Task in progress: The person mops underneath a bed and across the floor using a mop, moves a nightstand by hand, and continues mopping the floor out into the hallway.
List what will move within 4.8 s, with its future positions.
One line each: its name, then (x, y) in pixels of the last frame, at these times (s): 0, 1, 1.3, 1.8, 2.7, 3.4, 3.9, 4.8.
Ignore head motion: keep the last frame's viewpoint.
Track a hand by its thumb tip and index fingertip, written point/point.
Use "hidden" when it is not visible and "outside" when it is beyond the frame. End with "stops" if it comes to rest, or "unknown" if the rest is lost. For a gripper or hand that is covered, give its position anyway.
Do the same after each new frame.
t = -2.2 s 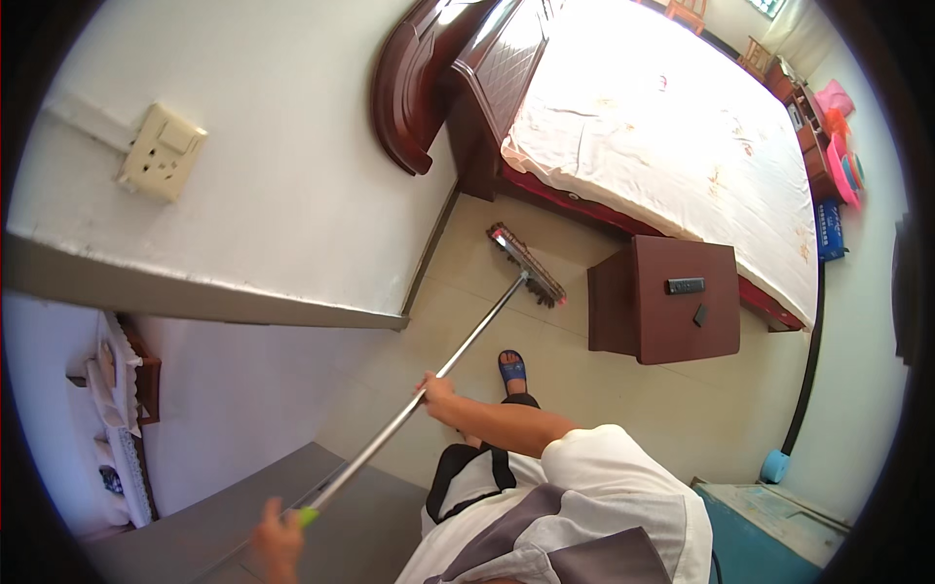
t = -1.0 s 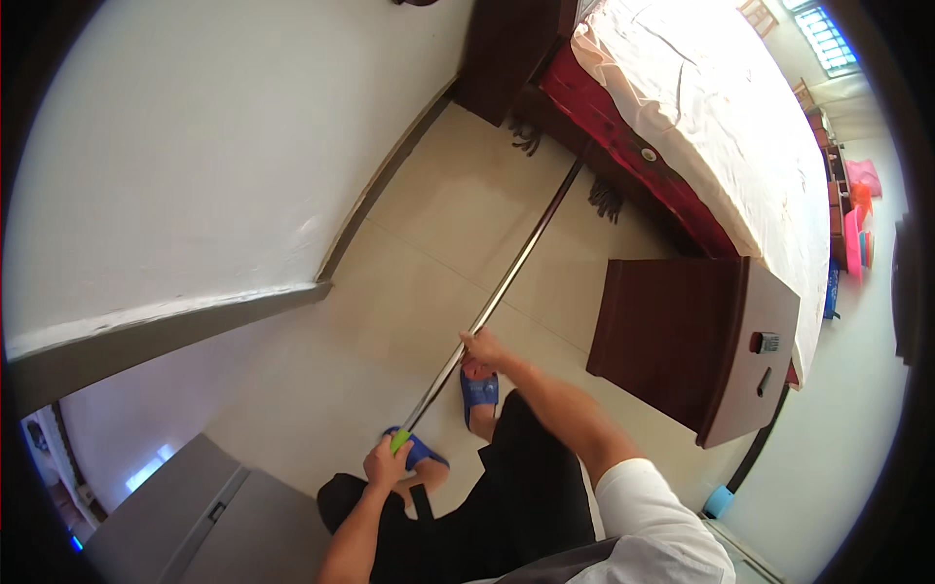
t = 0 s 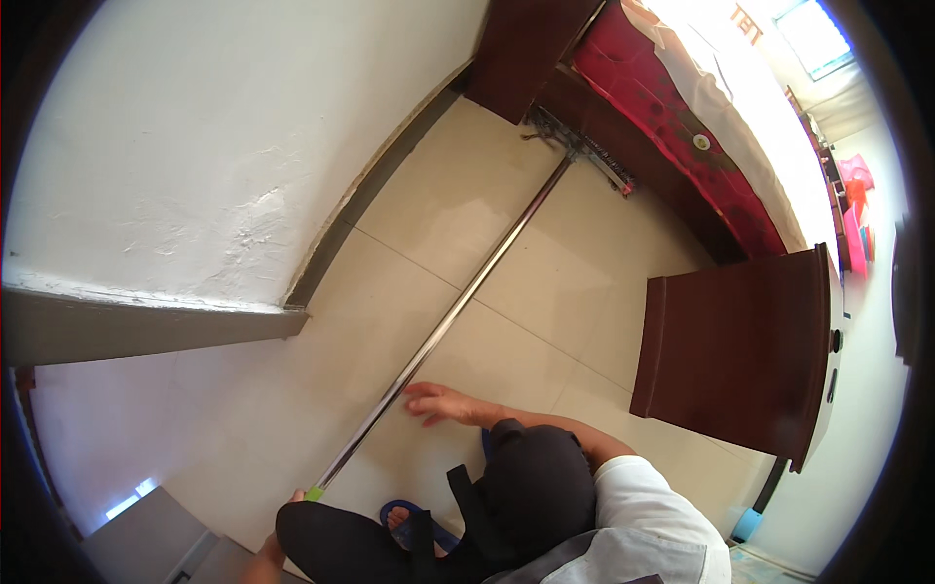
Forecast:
string mop with metal pole and green grip: (473, 286) (500, 213) (482, 282) (526, 221) (512, 262) (563, 165) (496, 251) (626, 188)
left hand: (325, 493)/(314, 479) (415, 325)/(406, 317) (333, 504)/(332, 499) (443, 376)/(445, 342) (417, 419)/(418, 396) (380, 459)/(377, 429) (370, 422)/(367, 393) (367, 447)/(364, 422)
right hand: (415, 398)/(409, 392) (482, 374)/(473, 374) (389, 440)/(387, 425) (483, 275)/(477, 279) (439, 454)/(443, 438) (552, 182)/(550, 191) (403, 414)/(398, 424) (616, 207)/(614, 223)

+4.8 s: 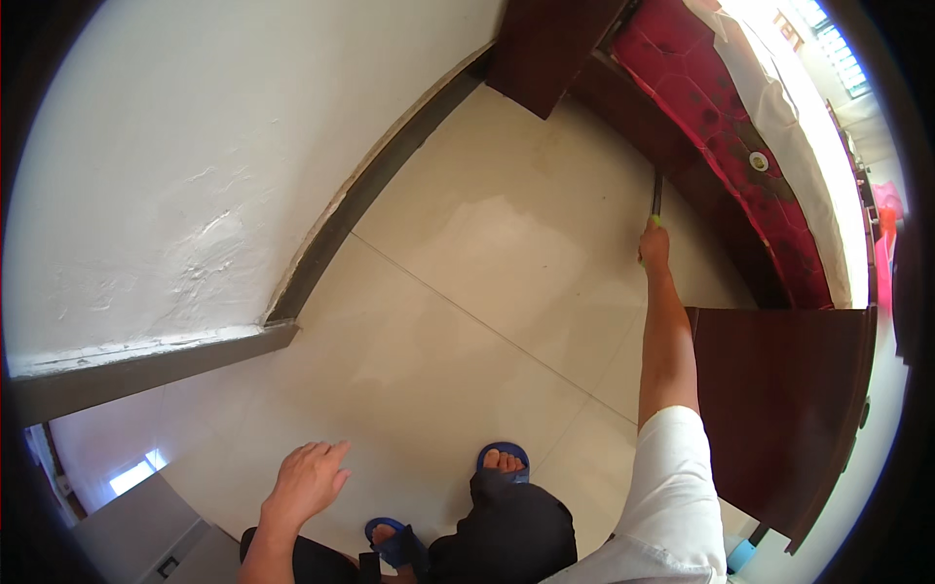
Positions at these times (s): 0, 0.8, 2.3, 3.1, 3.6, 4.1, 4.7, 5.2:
string mop with metal pole and green grip: (657, 197) (633, 313) (653, 351) (668, 247) (647, 242) (554, 325) (662, 226) (646, 277)
left hand: (343, 477)/(341, 450) (379, 443)/(383, 420) (382, 443)/(389, 419) (372, 452)/(377, 427) (377, 464)/(385, 435) (382, 441)/(389, 416) (567, 53)/(638, 12) outside
right hand: (645, 218)/(641, 236) (535, 550)/(539, 554) (594, 578)/(591, 581) (649, 267)/(638, 283) (621, 267)/(617, 277) (389, 495)/(381, 497) (645, 252)/(636, 257) (634, 205)/(626, 206)

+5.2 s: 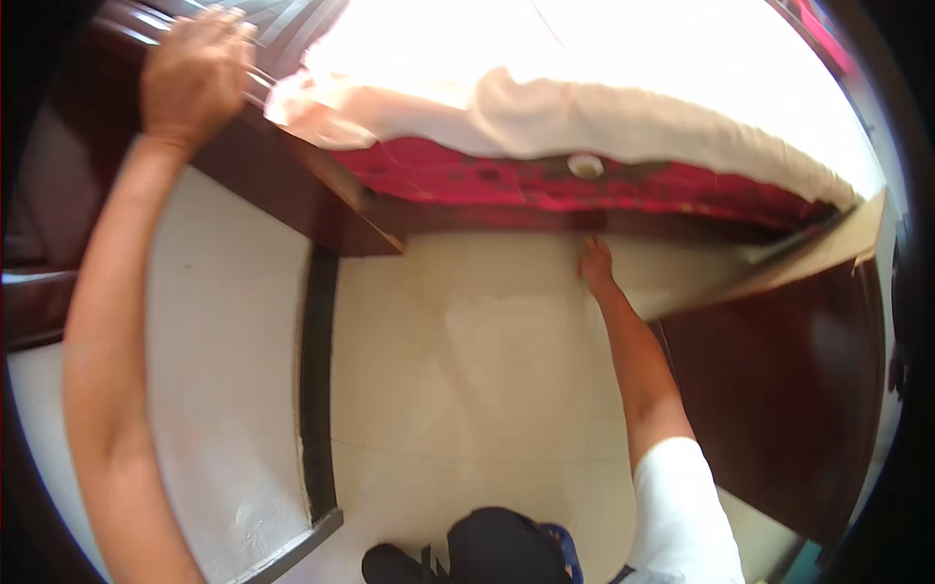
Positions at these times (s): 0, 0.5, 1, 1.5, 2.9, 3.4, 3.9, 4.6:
string mop with metal pole and green grip: (630, 312) (645, 352) (628, 327) hidden (529, 252) (618, 320) (641, 399) hidden
left hand: (241, 44)/(240, 25) (272, 32)/(272, 22) (272, 40)/(277, 26) (284, 35)/(293, 23) (285, 27)/(284, 28) (278, 35)/(282, 22) (264, 33)/(269, 22) (257, 36)/(263, 25)
right hand: (585, 239)/(581, 243) (609, 516)/(628, 503) (617, 430)/(635, 413) (522, 226)/(533, 211) (520, 264)/(522, 268) (613, 404)/(616, 413) outside (643, 242)/(644, 252)

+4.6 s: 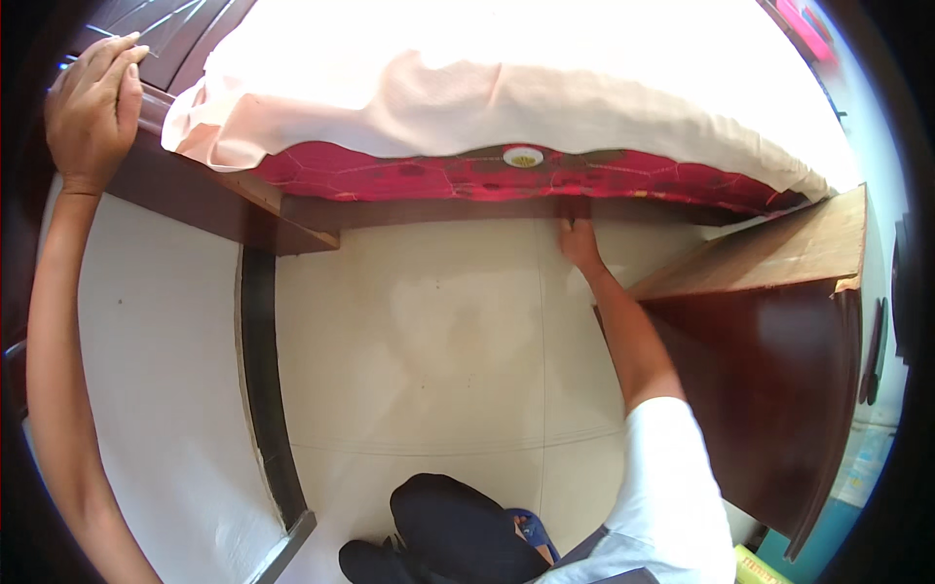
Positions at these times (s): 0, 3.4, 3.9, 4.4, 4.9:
string mop with metal pole and green grip: hidden (499, 303) (598, 272) (542, 362) (492, 404)
right hand: (561, 216)/(563, 226) (449, 363)/(447, 373) (584, 290)/(578, 302) (473, 467)/(468, 474) (398, 535)/(390, 535)

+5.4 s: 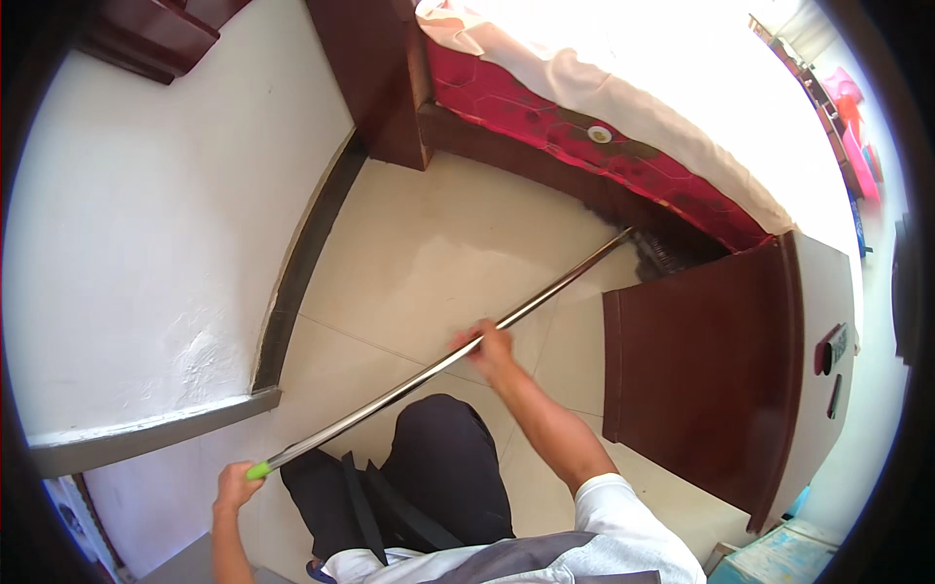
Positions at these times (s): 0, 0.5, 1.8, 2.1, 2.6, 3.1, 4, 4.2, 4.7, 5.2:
string mop with metal pole and green grip: (470, 346) (437, 319) (384, 322) (373, 386) (325, 444) (337, 525) (244, 509) (236, 572) hidden outside
left hand: (262, 480)/(255, 478) (216, 534)/(209, 537) outside outside unknown
right hand: (480, 323)/(476, 327) (389, 338)/(389, 349) (366, 327)/(375, 337) (413, 338)/(419, 345) (322, 464)/(321, 467) (313, 537)/(317, 545) (285, 516)/(289, 533) outside outside outside

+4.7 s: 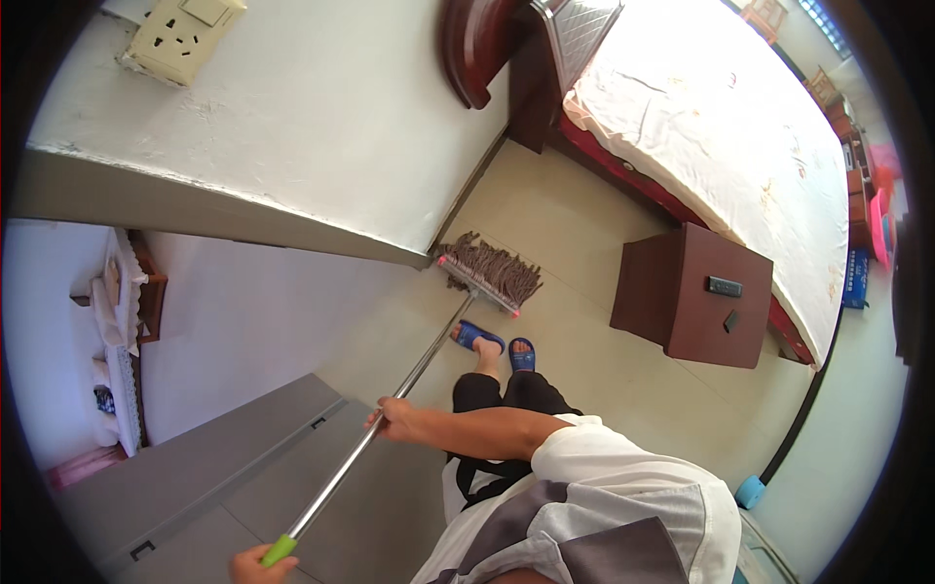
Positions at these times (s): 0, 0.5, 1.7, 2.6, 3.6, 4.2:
string mop with metal pole and green grip: (419, 368) (477, 343) (414, 417) (329, 457) (344, 432) (351, 427)
left hand: (294, 562)/(281, 549) (364, 521)/(359, 519) (274, 540)/(268, 529) (201, 582)/(217, 583) (224, 548)/(220, 550) (339, 457)/(331, 453)
right hand: (378, 402)/(377, 406) (449, 360)/(451, 361) (395, 389)/(385, 396) (317, 467)/(316, 482) (412, 395)/(413, 398) (596, 410)/(591, 411)

